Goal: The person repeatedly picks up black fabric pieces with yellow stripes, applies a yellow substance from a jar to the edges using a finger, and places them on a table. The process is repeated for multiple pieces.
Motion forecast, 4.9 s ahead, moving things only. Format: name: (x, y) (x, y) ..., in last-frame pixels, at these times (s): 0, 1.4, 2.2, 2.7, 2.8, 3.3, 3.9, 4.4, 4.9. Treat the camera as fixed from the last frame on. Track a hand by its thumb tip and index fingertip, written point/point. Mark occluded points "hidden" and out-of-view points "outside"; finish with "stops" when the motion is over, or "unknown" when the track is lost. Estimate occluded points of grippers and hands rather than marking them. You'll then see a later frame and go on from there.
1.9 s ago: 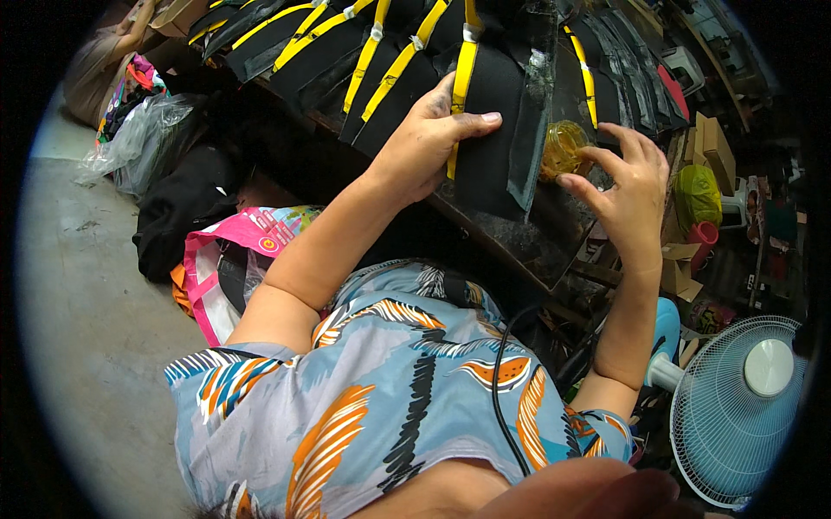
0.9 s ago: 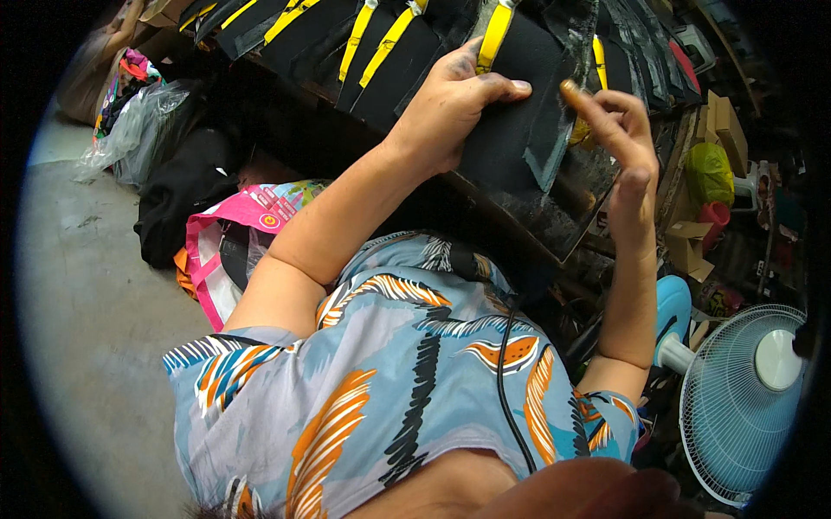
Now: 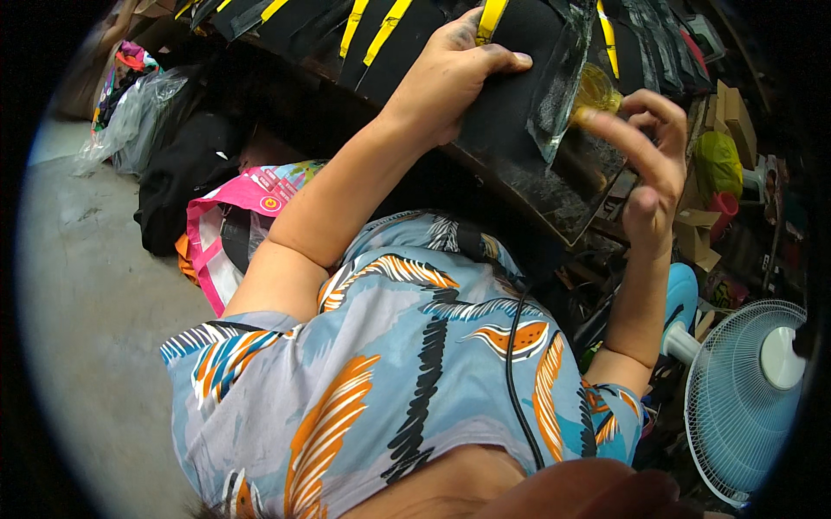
black fabric piece with yellow stripe: (535, 32) outside (525, 3) outside outside hidden (635, 38) (641, 36) (623, 32)
left hand: (522, 59)/(530, 24) (528, 65)/(532, 29) (492, 51)/(494, 18) (501, 76)/(499, 35) (475, 52)/(475, 19) (596, 28)/(595, 9) (608, 16)/(592, 11) (612, 27)/(603, 17) outside
right hand: (649, 213)/(594, 110) (569, 135)/(576, 53) (646, 95)/(617, 80) (552, 130)/(575, 67) (598, 145)/(590, 87) (635, 123)/(710, 80) (641, 125)/(685, 106) (631, 128)/(677, 123) (647, 131)/(678, 125)

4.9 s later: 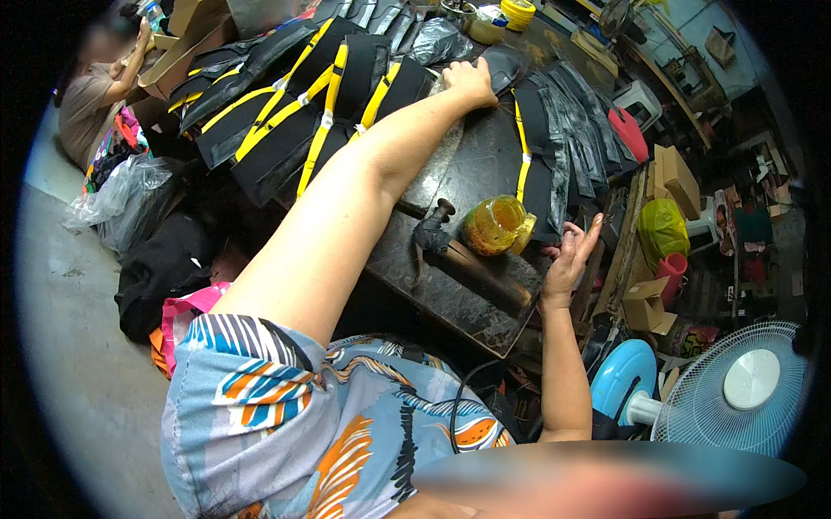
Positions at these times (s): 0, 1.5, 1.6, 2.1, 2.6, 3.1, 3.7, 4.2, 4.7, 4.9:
black fabric piece with yellow stripe: (503, 67) (426, 358) (428, 351) (461, 290) (385, 285) (378, 293) (377, 307) stops
left hand: (499, 104)/(477, 62) (344, 335)/(387, 317) (351, 334)/(387, 319) (329, 256)/(379, 196) (370, 208)/(371, 186) (398, 227)/(409, 214) (406, 256)/(418, 231) (408, 253)/(422, 233) (406, 257)/(419, 234) (406, 262)/(423, 236)
right hand: (571, 232)/(602, 215) (621, 339)/(616, 227) (575, 356)/(589, 232) (498, 308)/(552, 225) (536, 176)/(531, 150) (527, 153)/(529, 149) (561, 253)/(489, 197) (539, 278)/(460, 231) (525, 269)/(495, 206) (480, 279)/(497, 209)

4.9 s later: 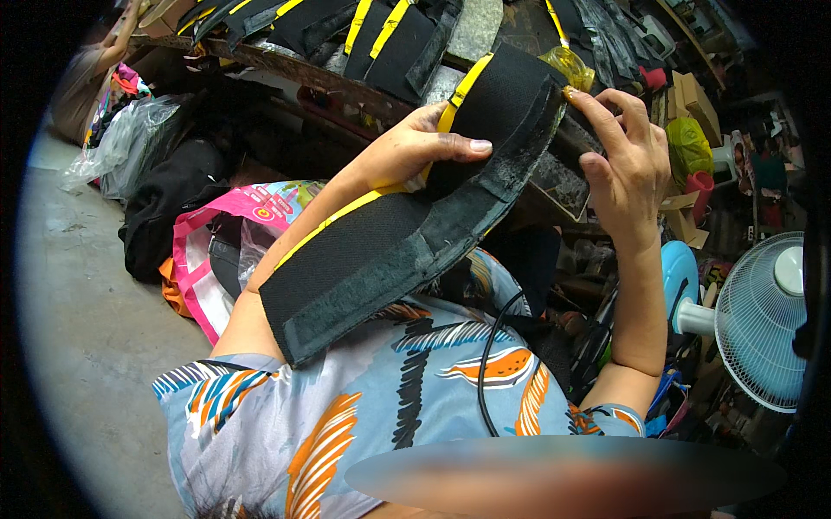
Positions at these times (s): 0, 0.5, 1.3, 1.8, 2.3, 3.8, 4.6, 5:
black fabric piece with yellow stripe: (448, 201) (454, 197) (461, 188) (466, 163) (465, 116) (476, 101) (519, 78) (531, 60)
left hand: (479, 146)/(490, 124) (486, 143)/(490, 124) (498, 127)/(497, 113) (489, 96)/(490, 81) (472, 35)/(472, 16) (462, 11)/outside (472, 42)/(500, 45) (499, 102)/(500, 74)
right hand: (580, 158)/(580, 96) (633, 138)/(571, 102) (635, 160)/(543, 105) (561, 203)/(532, 118) (514, 173)/(502, 99) (621, 113)/(525, 115) (569, 130)/(566, 92) (578, 123)/(562, 73)

